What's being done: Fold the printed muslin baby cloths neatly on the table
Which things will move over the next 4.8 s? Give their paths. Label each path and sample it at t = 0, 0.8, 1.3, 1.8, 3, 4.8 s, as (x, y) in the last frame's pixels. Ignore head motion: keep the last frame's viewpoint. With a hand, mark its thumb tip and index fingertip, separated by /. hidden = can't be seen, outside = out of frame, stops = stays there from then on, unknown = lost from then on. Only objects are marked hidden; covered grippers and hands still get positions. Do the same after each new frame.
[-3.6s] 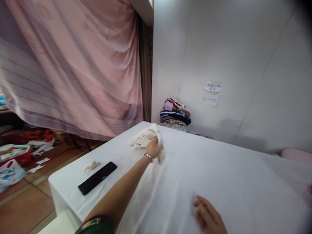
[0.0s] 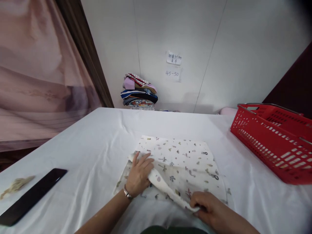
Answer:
printed white muslin cloth: (173, 172) (173, 171) (169, 173) (165, 153) (167, 162) (198, 151)
left hand: (149, 171)/(154, 169) (148, 179)/(151, 170) (153, 192)/(157, 182) (123, 128)/(124, 125) (160, 165)/(165, 169) (139, 111)/(136, 105)
right hand: (200, 216)/(194, 216) (187, 165)/(185, 165) (182, 144)/(181, 144) (204, 122)/(206, 122) (205, 187)/(199, 176) unknown

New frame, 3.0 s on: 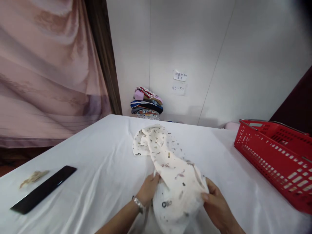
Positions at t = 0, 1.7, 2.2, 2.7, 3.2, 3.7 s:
printed white muslin cloth: (168, 169) (199, 160) (174, 170) (157, 172) (149, 187) (150, 188)
left hand: (161, 171)/(165, 177) (147, 120)/(144, 114) (113, 137)/(113, 135) (108, 133)/(106, 129) (137, 227)/(146, 220) (138, 225)/(150, 215)

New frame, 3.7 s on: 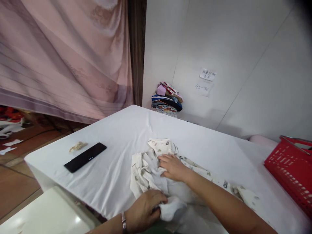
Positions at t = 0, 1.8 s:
printed white muslin cloth: (168, 182) (198, 144)
left hand: (156, 211)/(167, 207) (175, 139)/(169, 136)
right hand: (162, 174)/(159, 168) (213, 155)/(216, 150)

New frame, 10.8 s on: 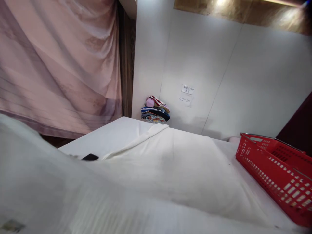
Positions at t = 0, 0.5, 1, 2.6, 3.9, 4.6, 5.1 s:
printed white muslin cloth: hidden hidden (177, 148) (169, 170) (160, 167) (153, 173) (149, 174)

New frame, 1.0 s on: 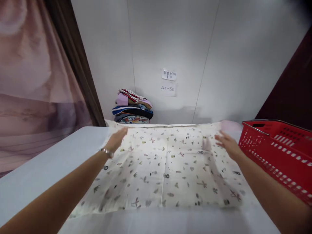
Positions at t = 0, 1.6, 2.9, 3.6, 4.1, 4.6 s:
printed white muslin cloth: (167, 168) (158, 218) (147, 201) (133, 228) outside outside
left hand: (129, 138)/(130, 137) outside (168, 227)/(155, 195) outside outside outside
right hand: (220, 136)/(219, 133) (257, 195)/(252, 188) (220, 160)/(221, 161) outside (168, 209)/(168, 203) (191, 186)/(193, 177)

